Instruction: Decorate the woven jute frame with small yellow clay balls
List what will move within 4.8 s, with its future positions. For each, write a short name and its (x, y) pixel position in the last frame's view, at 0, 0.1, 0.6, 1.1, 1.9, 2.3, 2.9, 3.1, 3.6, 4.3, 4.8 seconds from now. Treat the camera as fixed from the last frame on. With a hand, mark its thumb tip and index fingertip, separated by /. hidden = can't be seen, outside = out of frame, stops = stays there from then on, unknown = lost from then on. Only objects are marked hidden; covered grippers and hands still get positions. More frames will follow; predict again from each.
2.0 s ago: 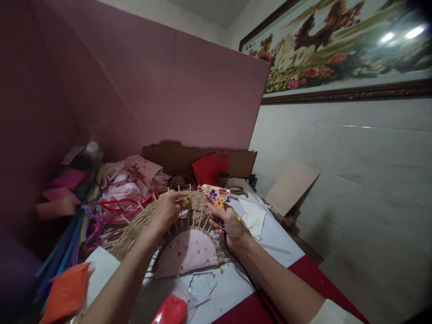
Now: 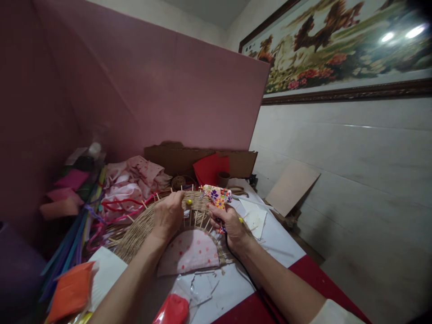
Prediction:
floral hot glue gun: (217, 195) (217, 195) (218, 195) (219, 195) (219, 194) (219, 194) (233, 190) (233, 190) (234, 190) (222, 195) (284, 199)
left hand: (180, 200)/(184, 196) (187, 201)/(186, 200) (188, 202)/(188, 199) (185, 207)/(189, 205) (183, 205)/(187, 202) (184, 205)/(188, 200) (185, 207)/(189, 204) (185, 206)/(189, 202) (184, 207)/(189, 203) (206, 207)/(203, 195) (179, 174)/(181, 190)
right hand: (211, 205)/(211, 208) (211, 205)/(211, 208) (211, 205)/(211, 209) (211, 205)/(211, 207) (212, 204)/(213, 207) (212, 204)/(213, 208) (222, 197)/(223, 197) (223, 197)/(223, 198) (225, 197)/(224, 198) (219, 206)/(215, 208) (275, 203)/(272, 210)

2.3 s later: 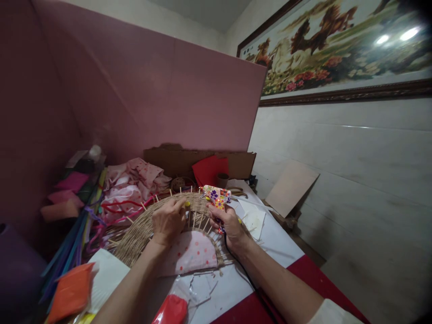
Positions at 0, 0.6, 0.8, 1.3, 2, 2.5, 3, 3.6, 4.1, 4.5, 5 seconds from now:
floral hot glue gun: (217, 195) (230, 191) (230, 191) (231, 191) (219, 195) (281, 200) (272, 225) (265, 227) (273, 240) stops
left hand: (183, 207)/(187, 202) (184, 208)/(188, 205) (183, 208)/(188, 203) (183, 208)/(188, 204) (205, 208)/(201, 197) (177, 175)/(178, 191) (183, 174)/(182, 191) (189, 178)/(187, 194) (194, 197)/(199, 193) (181, 190)/(184, 197) (104, 206)/(99, 214)
right hand: (210, 205)/(211, 208) (220, 198)/(221, 198) (220, 198)/(221, 199) (222, 198)/(222, 199) (216, 207)/(213, 209) (272, 204)/(270, 210) (276, 234)/(271, 225) (278, 236)/(265, 220) (252, 231)/(246, 226) (189, 289)/(189, 288) (139, 308)/(144, 308)

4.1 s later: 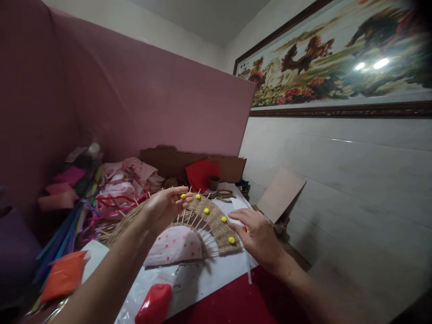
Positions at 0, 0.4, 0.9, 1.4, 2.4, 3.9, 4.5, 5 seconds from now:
yellow clay packet: (77, 309) (77, 309) (77, 309) outside (181, 220) (178, 230) stops
left hand: (184, 192)/(188, 188) (172, 184)/(174, 190) (106, 192)/(100, 199) (86, 193)/(89, 203) (171, 221)/(169, 226) (169, 230)/(163, 237) (169, 229)/(165, 238) (168, 227)/(164, 238)
right hand: (232, 223)/(227, 219) (173, 268)/(173, 269) (128, 285)/(132, 287) outside (182, 227)/(184, 220) (180, 228)/(177, 230) (183, 225)/(175, 234) (183, 226)/(175, 235)

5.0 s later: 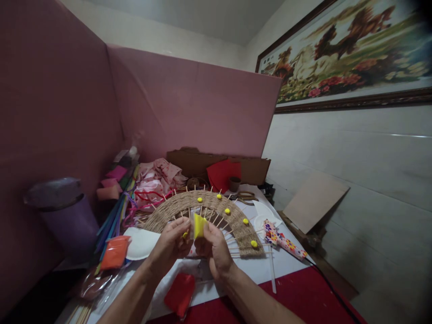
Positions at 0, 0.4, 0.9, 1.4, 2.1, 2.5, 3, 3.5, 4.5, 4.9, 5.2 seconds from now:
right hand: (205, 221)/(198, 229) (204, 221)/(198, 230) (203, 223)/(198, 229) (204, 221)/(197, 230) (203, 222)/(197, 231) (203, 222)/(198, 231) (203, 222)/(196, 231) (204, 221)/(196, 231) (191, 238)/(192, 217) stops

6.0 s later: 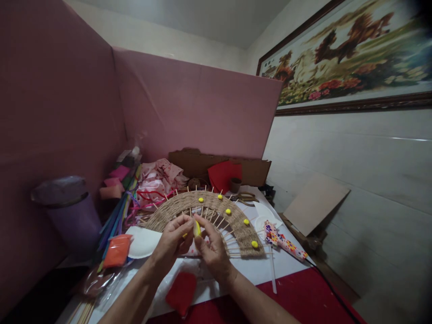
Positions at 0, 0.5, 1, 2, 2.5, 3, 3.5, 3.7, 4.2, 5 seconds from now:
yellow clay packet: (197, 229) (197, 230) (198, 229) (203, 233) (203, 234) (200, 229) (201, 234) (201, 235) (201, 234) (202, 238)
left hand: (194, 221)/(192, 227) (192, 222)/(191, 228) (195, 221)/(192, 230) (205, 230)/(199, 240) (203, 229)/(197, 238) stops
right hand: (196, 236)/(195, 215) (196, 237)/(195, 215) (197, 236)/(196, 215) (207, 226)/(204, 234) (212, 223)/(205, 231) (204, 228)/(202, 233) stops

